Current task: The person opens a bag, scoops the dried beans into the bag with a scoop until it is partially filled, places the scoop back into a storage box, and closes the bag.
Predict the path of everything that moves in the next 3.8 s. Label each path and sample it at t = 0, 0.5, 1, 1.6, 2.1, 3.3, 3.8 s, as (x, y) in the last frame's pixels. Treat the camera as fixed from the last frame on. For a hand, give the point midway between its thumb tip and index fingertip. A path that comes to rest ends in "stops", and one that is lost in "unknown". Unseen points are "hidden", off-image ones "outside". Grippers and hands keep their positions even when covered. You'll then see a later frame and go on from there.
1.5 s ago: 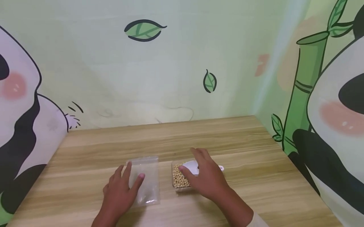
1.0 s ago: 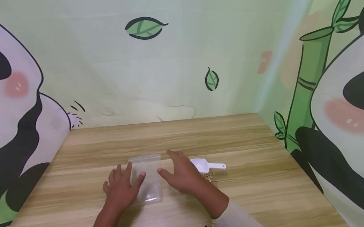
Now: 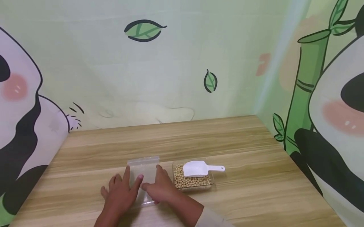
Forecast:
clear plastic zip bag: (144, 177) (144, 177) (143, 178) (143, 178) (142, 180) (139, 172) (141, 170)
left hand: (137, 166) (133, 170) (136, 174) (133, 168) (133, 168) (126, 162) (131, 161)

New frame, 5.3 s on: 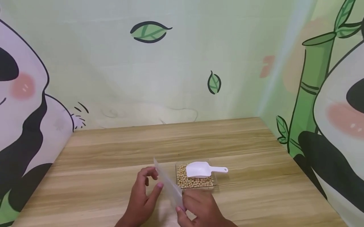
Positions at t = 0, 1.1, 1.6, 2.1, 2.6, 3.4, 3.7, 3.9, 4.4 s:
clear plastic zip bag: (169, 186) (173, 190) (174, 190) (183, 195) (189, 197) (191, 197) (189, 196) (188, 194) (185, 194)
left hand: (159, 171) (166, 175) (168, 176) (177, 184) (185, 189) (183, 190) (176, 188) (171, 185) (169, 185)
right hand: (181, 201) (180, 208) (178, 209) (189, 192) (189, 190) (193, 189) unknown

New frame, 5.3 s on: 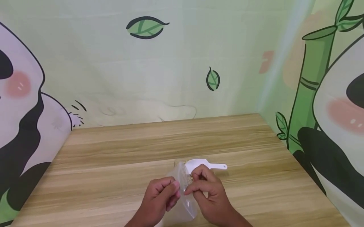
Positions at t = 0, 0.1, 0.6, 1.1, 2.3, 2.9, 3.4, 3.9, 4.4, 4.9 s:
clear plastic zip bag: (183, 195) (183, 195) (183, 195) (182, 194) (181, 186) (182, 186) (182, 187) (184, 189) (185, 187) (181, 185)
left hand: (176, 185) (176, 184) (179, 184) (176, 179) (182, 176) (181, 177) (183, 180) (184, 183) (184, 180) (176, 176)
right hand: (186, 184) (186, 185) (183, 190) (188, 185) (193, 169) (194, 167) (190, 171) (191, 170) (189, 170) (187, 169)

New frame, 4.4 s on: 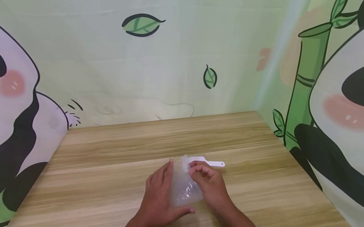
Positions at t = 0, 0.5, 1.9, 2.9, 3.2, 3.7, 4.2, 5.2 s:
clear plastic zip bag: (182, 185) (179, 183) (172, 178) (173, 178) (173, 176) (174, 178) (174, 178) (170, 168)
left hand: (181, 178) (174, 175) (170, 171) (171, 172) (169, 171) (173, 173) (173, 173) (167, 166)
right hand: (186, 168) (184, 168) (184, 166) (178, 170) (182, 167) (181, 168) (180, 167) (185, 167)

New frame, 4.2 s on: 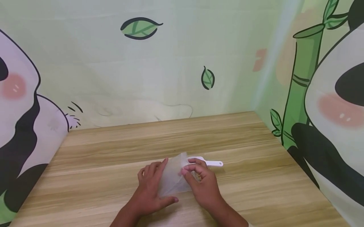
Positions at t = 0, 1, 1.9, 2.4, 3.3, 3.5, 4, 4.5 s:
clear plastic zip bag: (173, 177) (169, 168) (169, 169) (169, 169) (166, 163) (165, 163) (164, 167) (164, 169)
left hand: (172, 173) (166, 166) (167, 168) (165, 168) (166, 159) (166, 158) (161, 160) (163, 163)
right hand: (179, 167) (184, 167) (182, 172) (184, 171) (187, 163) (195, 158) (217, 152) (212, 155)

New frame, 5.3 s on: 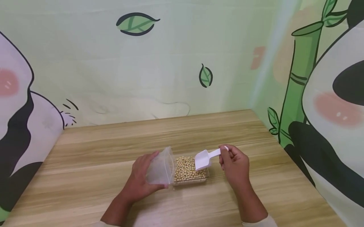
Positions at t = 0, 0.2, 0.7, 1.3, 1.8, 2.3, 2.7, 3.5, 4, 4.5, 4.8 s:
white plastic scoop: (205, 158) (206, 158) (203, 159) (202, 159) (197, 161) (195, 161) (196, 159) (190, 158) (184, 161) (186, 161) (197, 154)
right hand: (215, 145) (214, 146) (215, 150) (213, 151) (210, 153) (212, 153) (213, 153) (209, 152) (203, 154) (203, 153) (213, 148)

